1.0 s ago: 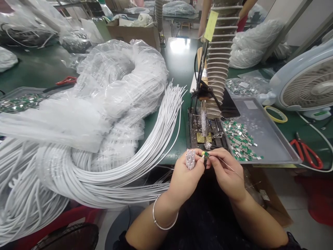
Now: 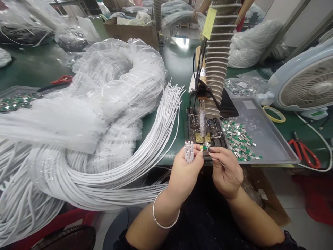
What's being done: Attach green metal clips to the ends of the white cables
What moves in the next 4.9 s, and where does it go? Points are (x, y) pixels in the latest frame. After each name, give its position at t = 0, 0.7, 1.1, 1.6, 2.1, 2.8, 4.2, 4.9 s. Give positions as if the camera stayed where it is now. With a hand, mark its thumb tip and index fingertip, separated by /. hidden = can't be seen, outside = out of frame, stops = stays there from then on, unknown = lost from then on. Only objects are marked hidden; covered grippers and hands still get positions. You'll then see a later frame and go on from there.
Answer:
left hand: (201, 152)/(201, 151) (202, 149)/(201, 149) (202, 148)/(202, 149) (202, 149)/(201, 149) (204, 153)/(202, 158) (203, 156)/(203, 159) (201, 148)/(201, 151) (200, 151)/(201, 153)

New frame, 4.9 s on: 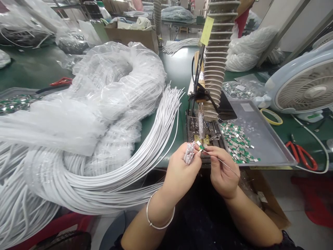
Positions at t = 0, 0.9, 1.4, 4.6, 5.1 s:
bunch of white cables: (189, 153) (190, 153) (189, 161) hidden (186, 167)
thin solder wire: (224, 163) (224, 162) (228, 170) (228, 169) (236, 172)
green metal clip: (201, 147) (202, 146) (201, 154) (203, 155) hidden
left hand: (199, 153)/(200, 155) (200, 152)/(201, 154) (198, 159)/(198, 162) unknown
right hand: (212, 157)/(207, 154) (211, 156)/(206, 154) (213, 163)/(208, 161) (215, 161)/(208, 159) (240, 168)/(230, 168)

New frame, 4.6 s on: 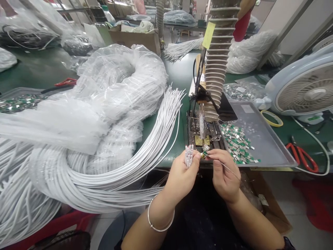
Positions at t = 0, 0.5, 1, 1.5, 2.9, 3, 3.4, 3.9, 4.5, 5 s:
bunch of white cables: hidden (187, 167) (190, 169) (188, 162) (190, 162) (190, 162) (191, 162) (191, 163) (190, 157) (190, 153)
thin solder wire: (228, 169) (236, 172) (251, 174) (263, 151) (233, 172) (231, 171) (224, 169) (224, 170) (229, 172) (228, 175)
green metal clip: hidden hidden hidden hidden (210, 162) (209, 160) (206, 158) (206, 158) (205, 154) (205, 150)
right hand: (216, 161)/(208, 159) (240, 169)/(230, 168) (249, 165)/(239, 161) (241, 142)/(238, 141) (217, 162)/(214, 161) (214, 161)/(212, 161) (210, 160)/(208, 162) (211, 160)/(208, 162) (217, 168)/(217, 159) (215, 165)/(209, 160)

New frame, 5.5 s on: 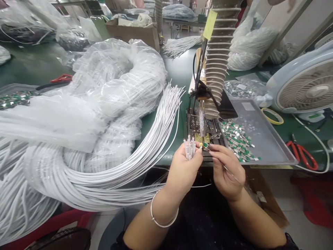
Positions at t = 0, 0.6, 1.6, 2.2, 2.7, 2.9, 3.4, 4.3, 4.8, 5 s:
bunch of white cables: (190, 149) (190, 149) (190, 150) (192, 157) (192, 156) (191, 153) (191, 150) (191, 148) (191, 154) (191, 158)
thin solder wire: (228, 170) (228, 171) (229, 170) (224, 170) (225, 166) (228, 166) (228, 164) (229, 163) (227, 165) (228, 168)
green metal clip: (206, 146) (206, 146) (206, 146) (206, 157) (204, 151) (203, 149) (203, 145) (203, 144) (202, 147) (206, 155)
left hand: (200, 148)/(201, 148) (200, 149)/(201, 149) (202, 149)/(201, 148) (203, 158)/(204, 161) (202, 157)/(203, 161) (201, 154)/(202, 157) (199, 151)/(200, 151) (199, 149)/(200, 149) (200, 153)/(201, 155) (203, 157)/(204, 163)
right hand: (214, 160)/(209, 155) (214, 160)/(209, 155) (216, 160)/(210, 155) (213, 158)/(209, 158) (216, 159)/(215, 148) (216, 160)/(210, 154) (216, 158)/(210, 153) (215, 156)/(209, 151) (216, 159)/(209, 156) (216, 161)/(209, 157)

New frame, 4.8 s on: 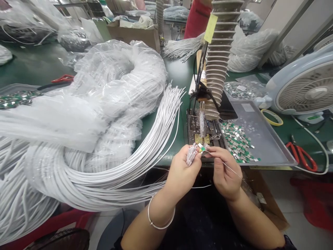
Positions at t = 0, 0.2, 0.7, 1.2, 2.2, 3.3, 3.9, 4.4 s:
bunch of white cables: (191, 155) (192, 159) (180, 158) (195, 172) (181, 166) (188, 156) (190, 157) (191, 158)
thin solder wire: (227, 166) (228, 168) (237, 180) (270, 156) (258, 145) (232, 174) (226, 172) (226, 171)
green metal clip: (202, 148) (206, 156) (201, 165) (204, 163) (203, 165) hidden hidden hidden
left hand: (200, 154)/(201, 156) (203, 158)/(204, 164) (190, 155)/(192, 166) (207, 174)/(210, 187) (192, 179)/(191, 175) (204, 159)/(201, 160) (206, 159)/(203, 158) (207, 161)/(204, 159)
right hand: (216, 159)/(209, 156) (216, 161)/(209, 158) (224, 172)/(217, 166) (254, 145)/(246, 142) (238, 138)/(237, 139) (218, 162)/(214, 164) (211, 159)/(208, 160) (211, 160)/(208, 161)

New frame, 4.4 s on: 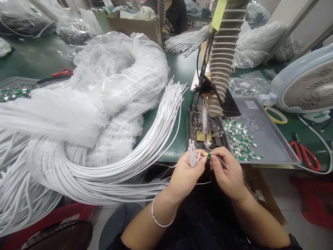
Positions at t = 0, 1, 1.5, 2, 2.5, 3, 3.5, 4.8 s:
bunch of white cables: (193, 155) (192, 144) (192, 142) (191, 142) (192, 144) (192, 149) (193, 149) (193, 142)
thin solder wire: (228, 169) (229, 170) (229, 169) (227, 167) (226, 166) (226, 165) (225, 163) (229, 163)
green metal clip: (209, 156) (208, 145) (208, 143) (208, 143) (208, 145) (207, 152) (208, 149) (205, 141)
left hand: (209, 158)/(206, 156) (206, 148)/(203, 147) (205, 146)/(203, 144) (204, 146)/(202, 144) (203, 147)/(202, 146) (203, 152)/(202, 154) (206, 154)/(204, 156) (203, 147)/(203, 146)
right hand: (213, 157)/(210, 158) (216, 159)/(211, 153) (216, 156)/(211, 150) (215, 156)/(211, 150) (215, 157)/(210, 150) (214, 155)/(210, 153) (216, 157)/(214, 146) (216, 154)/(210, 148)

